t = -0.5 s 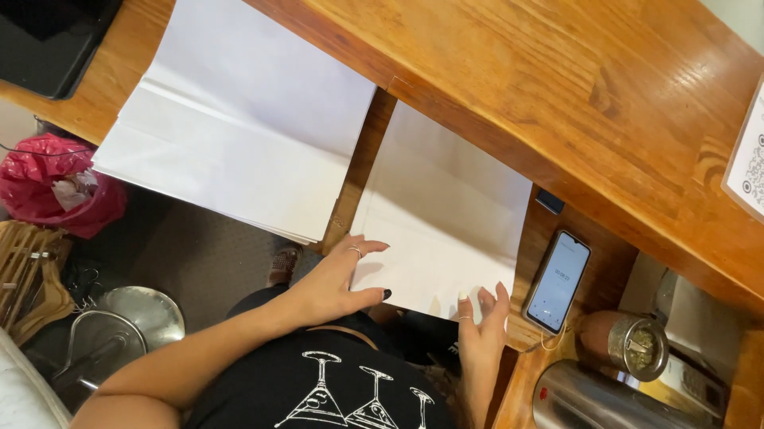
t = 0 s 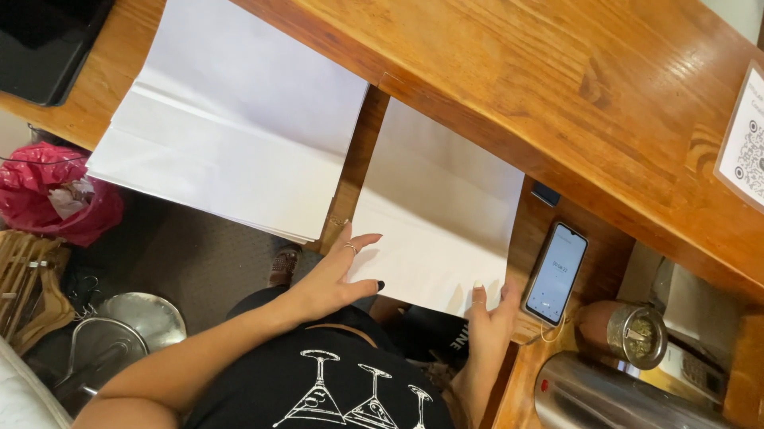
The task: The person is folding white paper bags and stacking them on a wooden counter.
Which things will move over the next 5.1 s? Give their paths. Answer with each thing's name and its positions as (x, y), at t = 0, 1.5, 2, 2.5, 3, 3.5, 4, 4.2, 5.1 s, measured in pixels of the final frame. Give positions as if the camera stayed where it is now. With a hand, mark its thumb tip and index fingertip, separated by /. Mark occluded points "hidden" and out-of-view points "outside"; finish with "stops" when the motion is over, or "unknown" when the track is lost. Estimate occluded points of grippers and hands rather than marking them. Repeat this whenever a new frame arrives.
white paper bag: (437, 214) (366, 195) (241, 118) (230, 121) (230, 121) (230, 121) hidden hidden hidden
white paper bag: hidden (484, 244) (484, 244) (433, 208) (426, 207) (316, 164) (251, 122) hidden hidden
stack of white paper bags: (233, 122) (233, 122) (233, 122) (233, 122) (233, 122) (233, 122) (233, 122) (245, 120) (437, 221)
left hand: (377, 288)/(379, 237) (273, 218)/(258, 178) (132, 147)/(90, 105) (281, 239)/(296, 232) (351, 259)/(343, 213) (199, 191)/(183, 116) (128, 80)/(113, 43) (178, 59)/(152, 20) (403, 160)/(398, 121)
right hand: (483, 292)/(507, 275) (428, 279)/(466, 252) (323, 219)/(347, 183) (481, 293)/(483, 281) (486, 294)/(513, 287) (402, 234)/(410, 217) (337, 207)/(345, 222) (361, 164)/(382, 151) (506, 240)/(530, 232)

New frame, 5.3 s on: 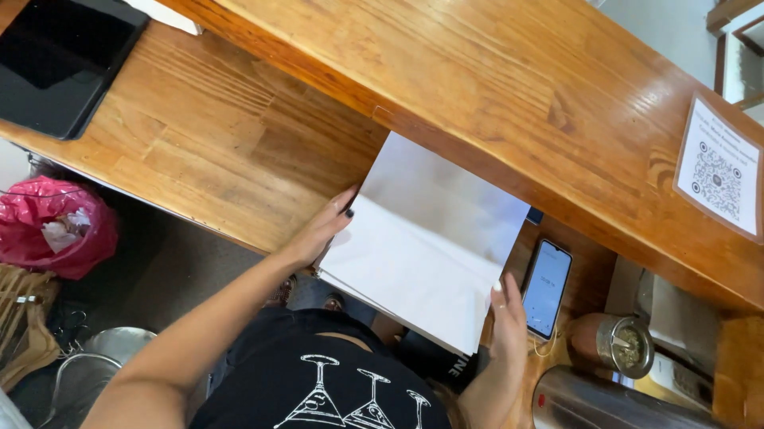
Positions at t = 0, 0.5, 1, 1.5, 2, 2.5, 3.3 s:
white paper bag: hidden hidden hidden (461, 248) (357, 205) (252, 158) (251, 160)
stack of white paper bags: (424, 241) (452, 244) (446, 240) (442, 249) (442, 249) (445, 234) (457, 247)
left hand: (348, 214)/(356, 188) (368, 261)/(371, 229) (373, 266)/(353, 221) (381, 281)/(381, 237) (268, 241)/(248, 192) (152, 210)/(136, 174) (392, 262)/(391, 213)
right hand: (497, 288)/(511, 276) (542, 343)/(522, 312) (506, 320)/(517, 313) (509, 333)/(536, 321) (421, 304)/(447, 272) (490, 310)/(524, 295) (508, 338)/(528, 335)

